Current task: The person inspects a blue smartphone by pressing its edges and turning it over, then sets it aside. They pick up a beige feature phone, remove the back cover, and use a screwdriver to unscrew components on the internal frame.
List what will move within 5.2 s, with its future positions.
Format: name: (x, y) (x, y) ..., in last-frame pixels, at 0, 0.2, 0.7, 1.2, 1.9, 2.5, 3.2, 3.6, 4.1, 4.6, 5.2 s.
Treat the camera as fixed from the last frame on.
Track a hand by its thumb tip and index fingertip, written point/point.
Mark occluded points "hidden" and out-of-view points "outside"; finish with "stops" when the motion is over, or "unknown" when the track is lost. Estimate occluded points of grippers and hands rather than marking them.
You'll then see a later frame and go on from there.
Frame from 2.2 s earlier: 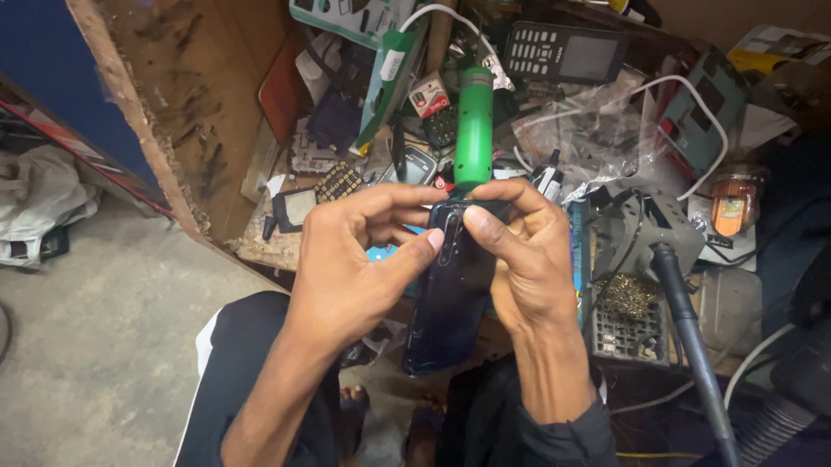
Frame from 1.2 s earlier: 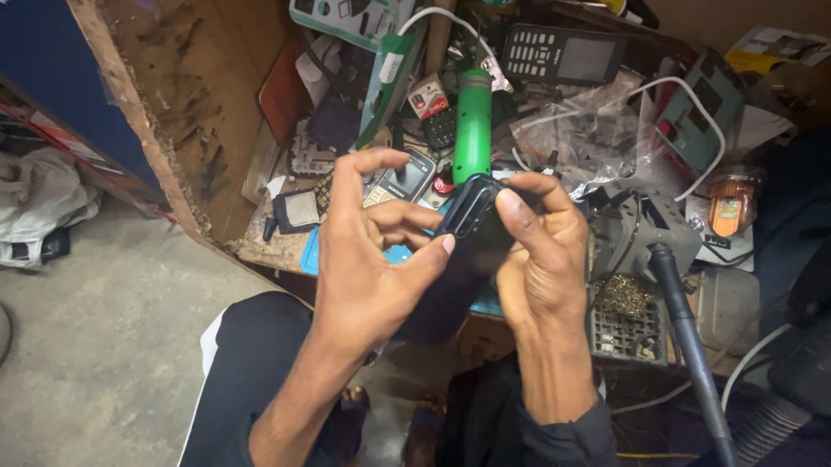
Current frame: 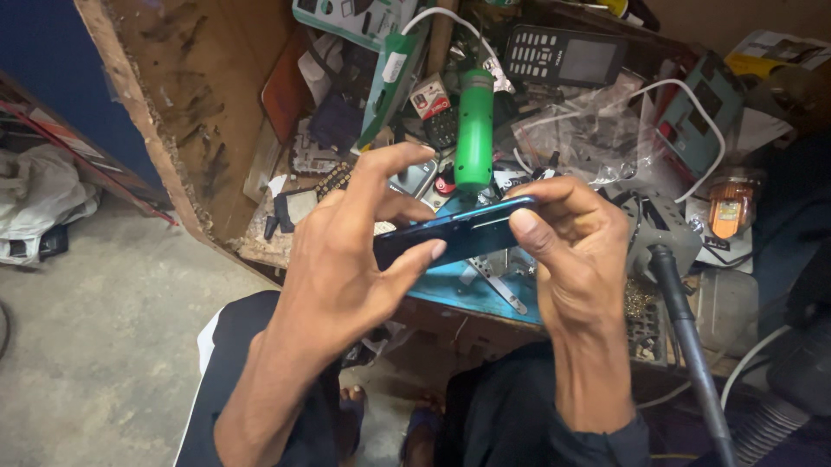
blue smartphone: (443, 239) (436, 239) (435, 240) (433, 239) (429, 247) (414, 250) stops
left hand: (437, 246)/(419, 149) (423, 243)/(410, 145) (426, 251)/(431, 169) (432, 246)/(430, 223) (411, 261)/(404, 222) (390, 254)/(383, 237) (391, 253)/(383, 239) (392, 254)/(384, 239) (397, 251)/(387, 233) (397, 252)/(390, 235) (364, 256)/(330, 185)
right hand: (518, 220)/(521, 196) (505, 224)/(508, 200) (462, 243)/(468, 213) (463, 245)/(466, 212) (446, 248)/(452, 223) (461, 246)/(466, 197) (426, 252)/(429, 226) (428, 245)/(427, 230) (423, 251)/(435, 219) stops

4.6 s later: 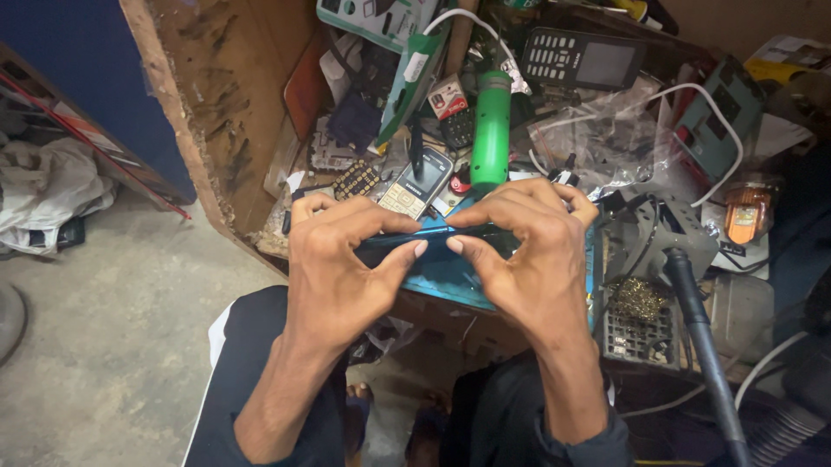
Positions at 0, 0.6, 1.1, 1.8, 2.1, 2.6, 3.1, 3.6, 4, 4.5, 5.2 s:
blue smartphone: (435, 240) (434, 243) (435, 243) (441, 242) (445, 242) (458, 238) (496, 222) (494, 233) (504, 235) (503, 233) (515, 232)
left hand: (419, 247)/(413, 230) (385, 250)/(355, 179) (385, 250)/(355, 177) (394, 248)/(359, 184) (424, 259)/(404, 166) (464, 240)/(468, 155) (478, 226)/(419, 149) (477, 243)/(467, 170) (507, 219)/(482, 115) (504, 218)/(451, 90) (491, 220)/(446, 141)
right hand: (445, 245)/(456, 220) (446, 245)/(458, 220) (446, 246)/(458, 219) (467, 243)/(478, 196) (465, 242)/(476, 191) (468, 242)/(490, 188) (542, 225)/(567, 154) (523, 227)/(549, 192) (514, 234)/(538, 197) (505, 238)/(528, 195) (504, 236)/(537, 203)

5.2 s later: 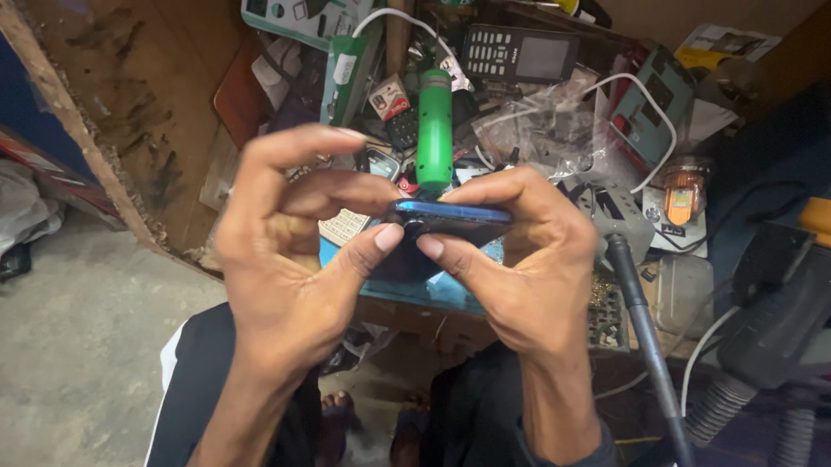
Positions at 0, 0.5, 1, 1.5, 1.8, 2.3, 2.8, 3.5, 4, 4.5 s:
blue smartphone: (432, 236) (418, 232) (409, 229) (396, 234) stops
left hand: (403, 226)/(347, 149) (412, 237)/(399, 194) (402, 232)/(380, 206) (404, 234)/(382, 204) (398, 229)/(375, 203) stops
right hand: (426, 240)/(455, 205) (411, 244)/(427, 210) (397, 245)/(412, 211) (397, 249)/(408, 216) (407, 243)/(411, 200) (410, 237)/(414, 208) (414, 232)/(414, 208) (418, 231)/(409, 202) (424, 234)/(409, 202) (432, 231)/(409, 202)

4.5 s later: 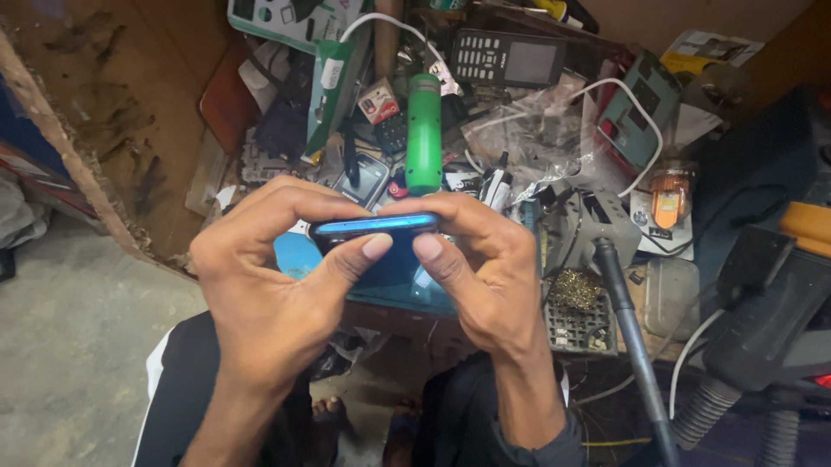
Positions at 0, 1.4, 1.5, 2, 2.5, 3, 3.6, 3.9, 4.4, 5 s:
blue smartphone: (377, 240) (370, 245) (372, 244) (374, 236) (392, 263) (378, 268) (373, 266) (372, 254) (381, 260) (381, 261)
left hand: (381, 236)/(357, 213) (383, 234)/(359, 212) (383, 234)/(362, 210) (377, 229)/(359, 203) (371, 252)/(359, 203) (364, 240)/(354, 225) (345, 243)/(340, 227) (324, 228)/(312, 213) (368, 258)/(353, 224) (359, 253)/(351, 241)
right hand: (417, 239)/(395, 209) (407, 249)/(407, 187) (402, 244)/(404, 194) (390, 254)/(397, 229) (406, 267)/(402, 240) (387, 273)/(383, 245) (377, 283)/(372, 231) (406, 273)/(406, 239) (404, 269)/(403, 242) (400, 268)/(404, 244)

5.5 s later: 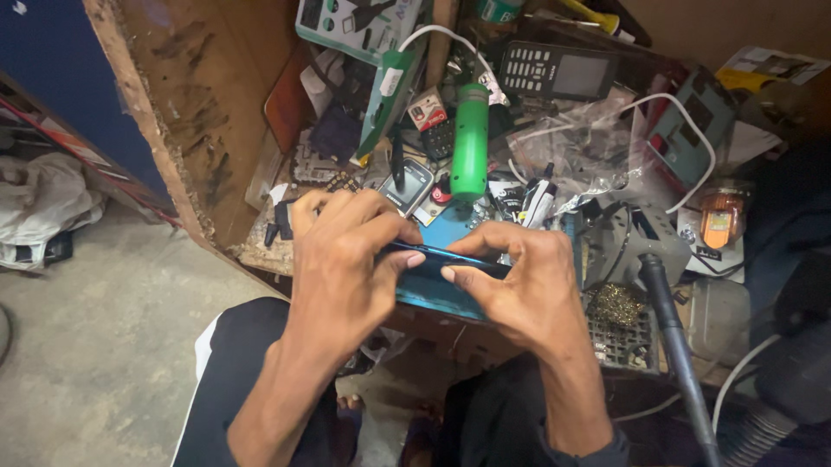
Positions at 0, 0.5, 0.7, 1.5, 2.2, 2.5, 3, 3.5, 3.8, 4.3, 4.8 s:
blue smartphone: (435, 261) (438, 266) (441, 263) (443, 251) (455, 254) (457, 254) (447, 255) (403, 206) (318, 175) (401, 229) (431, 231)
left hand: (415, 257)/(410, 245) (412, 254)/(416, 246) (413, 253)/(418, 245) (414, 247)/(404, 233) (426, 257)/(416, 239) (441, 265)/(426, 246) (425, 259)/(407, 243) (361, 229)/(345, 217) (297, 207)/(287, 203) (374, 241)/(367, 240) (411, 249)/(409, 239)
right hand: (450, 271)/(455, 246) (451, 282)/(453, 246) (461, 279)/(468, 251) (484, 251)/(492, 226) (494, 240)/(507, 228) (485, 247)/(498, 230) (485, 251)/(498, 226) (553, 206)/(572, 173) (571, 191)/(550, 188) (426, 261)/(442, 265) (458, 258)/(453, 248)

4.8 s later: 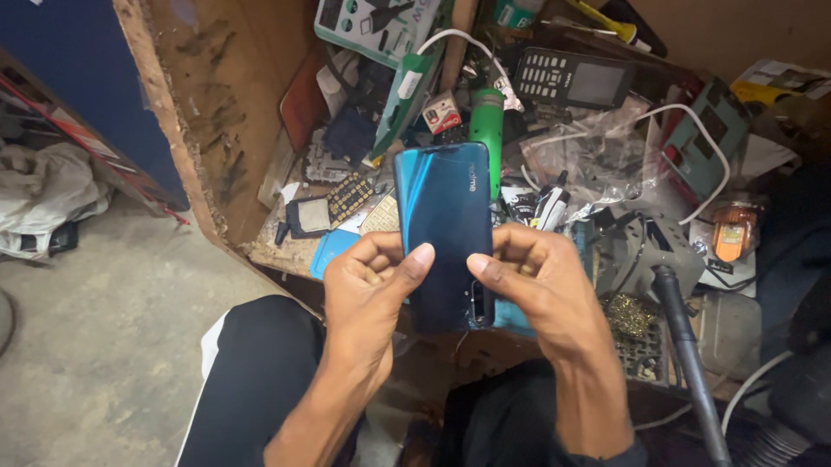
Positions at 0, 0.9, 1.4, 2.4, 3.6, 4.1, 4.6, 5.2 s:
blue smartphone: (447, 236) (460, 236) (450, 232) (427, 251) (434, 266) (440, 272) (450, 275) (451, 275)
left hand: (427, 254)/(424, 244) (441, 262)/(437, 257) (427, 265)/(422, 258) (384, 239)/(348, 196) (413, 254)/(418, 214) (425, 265)/(427, 249) (422, 265)/(421, 252) (412, 261)/(420, 252)
right hand: (473, 264)/(467, 254) (472, 256)/(477, 232) (456, 273)/(453, 233) (452, 282)/(452, 250) (451, 282)/(461, 260) (450, 287)/(460, 262) (465, 289)/(478, 273) (466, 285)/(480, 273)

